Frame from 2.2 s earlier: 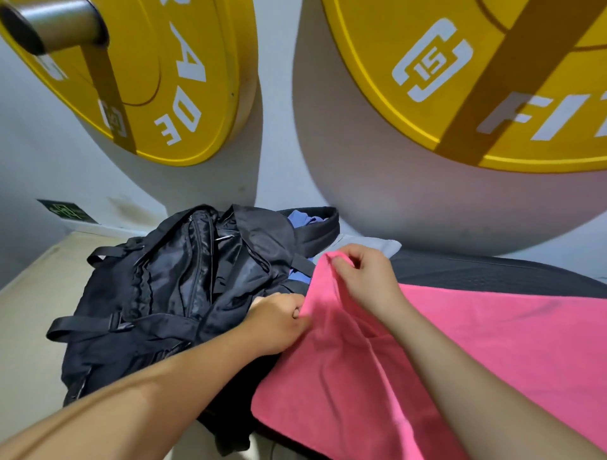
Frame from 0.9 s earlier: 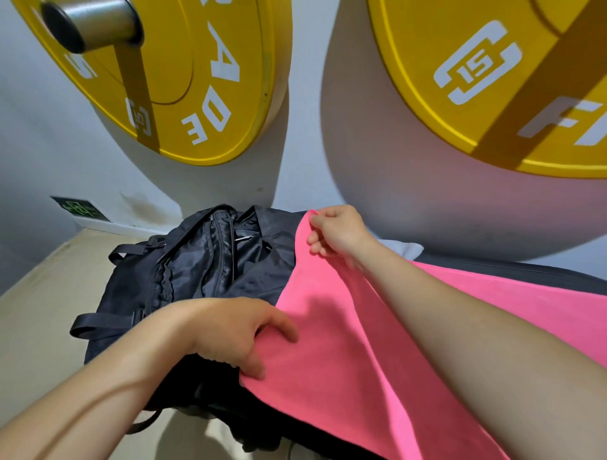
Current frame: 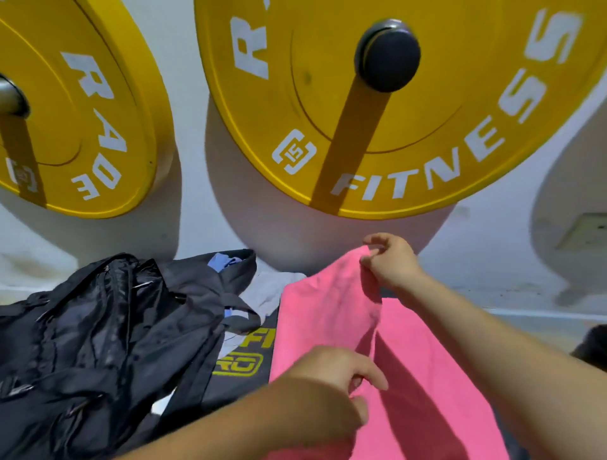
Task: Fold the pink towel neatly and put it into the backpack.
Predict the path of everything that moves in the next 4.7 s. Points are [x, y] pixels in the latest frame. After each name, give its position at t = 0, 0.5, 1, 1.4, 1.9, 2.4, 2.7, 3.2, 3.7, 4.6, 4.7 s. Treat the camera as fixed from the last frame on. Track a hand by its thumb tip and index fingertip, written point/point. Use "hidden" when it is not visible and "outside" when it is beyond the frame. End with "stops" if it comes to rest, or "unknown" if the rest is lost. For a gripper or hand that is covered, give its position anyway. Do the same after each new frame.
pink towel: [365, 356] [376, 384] [389, 375] [403, 380] [403, 378] [400, 383] [396, 384] [433, 382] outside [383, 414] [379, 409]
left hand: [360, 389]/[389, 376] [390, 300]/[404, 278] [396, 261]/[405, 262] [438, 294]/[441, 297] [439, 300]/[441, 297] [439, 298]/[439, 299] [441, 297]/[438, 298] [400, 263]/[420, 262] [318, 324]/[334, 316] [295, 322]/[298, 316] [294, 320]/[297, 314]
right hand: [368, 260]/[363, 244] [397, 301]/[406, 287] [423, 368]/[425, 372] [467, 404]/[469, 422] [487, 398]/[499, 433] [466, 424]/[485, 429] [476, 445]/[487, 452] [529, 406]/[541, 420] outside [432, 321]/[436, 324] [430, 317]/[435, 322]

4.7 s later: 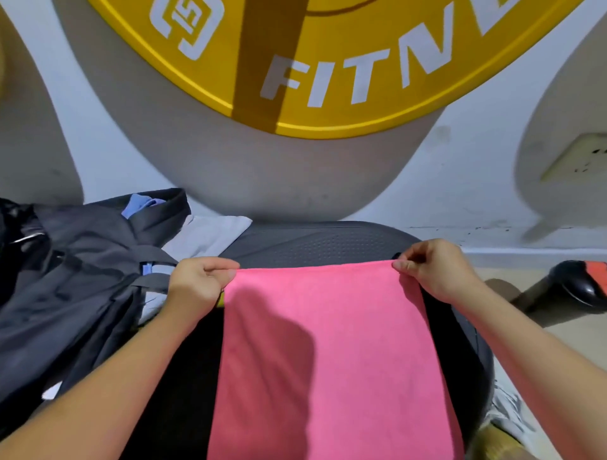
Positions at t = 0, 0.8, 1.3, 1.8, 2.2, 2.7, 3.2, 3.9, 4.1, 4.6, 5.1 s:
pink towel: [330, 368] [325, 342] [328, 344] [332, 349] [333, 351] [337, 376] [333, 347] [322, 319] [324, 317] [324, 318] [329, 318]
left hand: [233, 274]/[237, 267] [248, 262]/[232, 248] [225, 429]/[218, 441] [209, 436]/[209, 448] outside/[229, 433] outside [209, 349]/[222, 341] [234, 273]/[241, 278] [237, 272]/[241, 277] [324, 316]/[307, 282] [283, 311]/[271, 286]
right hand: [393, 264]/[398, 268] [396, 237]/[403, 230] [442, 429]/[458, 447] [450, 435]/[463, 451] outside/[447, 443] outside [470, 326]/[463, 327] [405, 260]/[411, 269] [404, 260]/[411, 268] [403, 266]/[416, 246] [385, 295]/[401, 261]

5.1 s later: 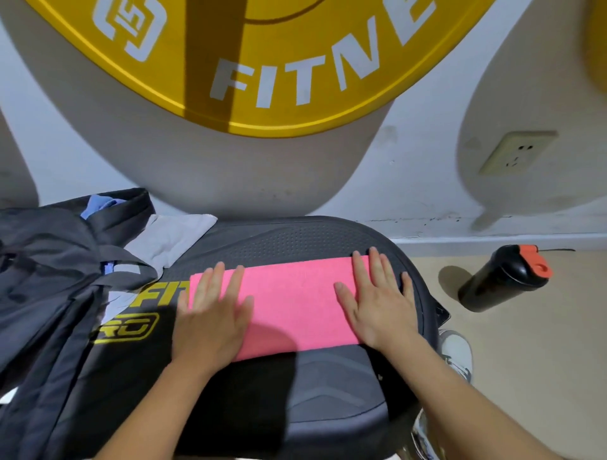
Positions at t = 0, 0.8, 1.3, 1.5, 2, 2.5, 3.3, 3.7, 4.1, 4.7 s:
pink towel: [292, 307] [293, 304] [323, 317] [292, 340] [276, 353] [269, 344] [266, 371] [255, 387] [253, 366] [257, 359]
left hand: [248, 303]/[237, 281] [213, 367]/[215, 349] [238, 368]/[243, 358] [242, 426]/[232, 402] outside [238, 451]/[241, 446] outside/[261, 433] [214, 429]/[228, 430] [207, 361]/[198, 391] [212, 325]/[203, 340]
right hand: [342, 282]/[357, 251] [376, 333]/[360, 324] [356, 203]/[355, 199] [271, 219]/[271, 196] [253, 340]/[253, 301] outside/[240, 408] outside [279, 397]/[277, 384] [265, 311]/[273, 323] [266, 296]/[281, 313]

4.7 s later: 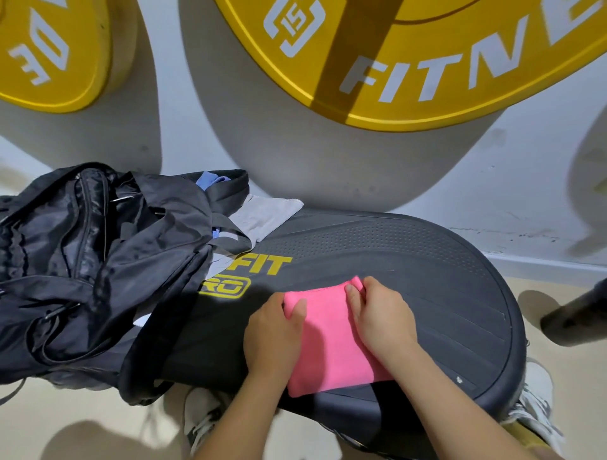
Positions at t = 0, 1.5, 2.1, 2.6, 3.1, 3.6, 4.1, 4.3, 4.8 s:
pink towel: [332, 337] [326, 329] [329, 324] [343, 375] [346, 364] [332, 358] [361, 346] [347, 357] hidden
left hand: [300, 296]/[288, 308] [343, 392]/[341, 344] [311, 377]/[325, 342] [327, 389]/[325, 381] [317, 347]/[306, 318] [352, 391]/[357, 350] [360, 322]/[355, 309] [361, 328]/[356, 315] unknown
right hand: [352, 279]/[363, 298] [338, 343]/[342, 299] [365, 367]/[357, 335] [368, 388]/[377, 382] [369, 347]/[387, 347] [376, 367]/[365, 339] [366, 336]/[374, 301] [358, 351]/[349, 312] unknown

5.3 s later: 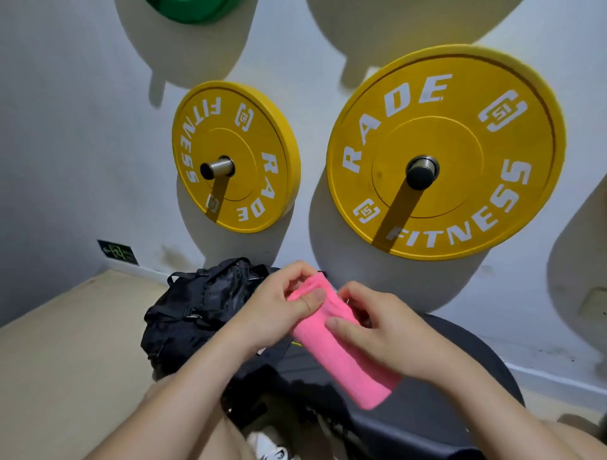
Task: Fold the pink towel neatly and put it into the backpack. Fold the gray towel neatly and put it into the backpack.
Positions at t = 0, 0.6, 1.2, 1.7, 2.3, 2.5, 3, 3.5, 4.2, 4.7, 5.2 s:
pink towel: [341, 341] [275, 286] [307, 278] [265, 279] [238, 323] [241, 327] [237, 329] [235, 323] hidden hidden hidden
black backpack: [204, 318] [223, 330] [235, 328] [265, 340] [273, 336] [275, 339] [275, 343] [269, 340] [244, 327] [230, 325] [212, 328]
left hand: [328, 291]/[323, 292] [246, 294]/[243, 287] [213, 264]/[227, 258] [225, 292]/[228, 277] [216, 283]/[217, 266] [218, 299]/[219, 282] [203, 326]/[214, 300] [195, 300]/[206, 273] [201, 280]/[215, 259] [292, 326]/[302, 319] [208, 284]/[219, 274]
right hand: [327, 318]/[337, 312] [277, 280]/[288, 284] [302, 267]/[314, 269] [270, 275]/[278, 272] [241, 334]/[245, 337] [240, 327]/[243, 321] [233, 324]/[236, 322] [312, 279]/[310, 258] [283, 267]/[274, 266] [274, 257]/[275, 263] [305, 300]/[304, 291]

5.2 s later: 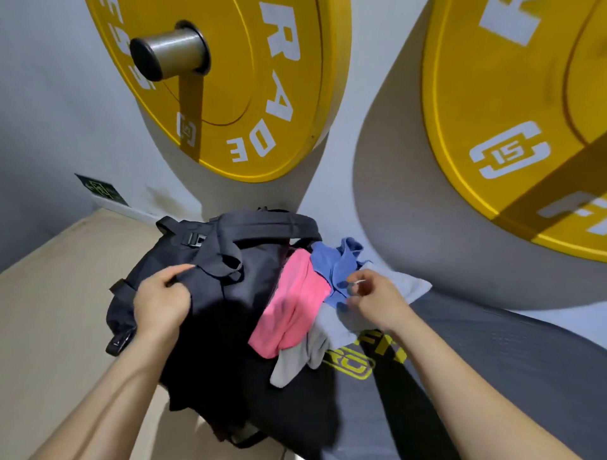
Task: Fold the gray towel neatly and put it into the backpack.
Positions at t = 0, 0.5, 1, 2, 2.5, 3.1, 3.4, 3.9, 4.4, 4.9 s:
black backpack: [213, 308] [209, 296] [206, 298] [236, 265] stops
blue towel: [337, 266] [337, 267] [356, 224] hidden hidden hidden hidden hidden outside outside
left hand: [182, 286]/[200, 268] [211, 333]/[218, 322] [314, 294]/[295, 270] unknown
right hand: [349, 303]/[346, 286] [348, 293]/[345, 294] [362, 163]/[357, 147] unknown

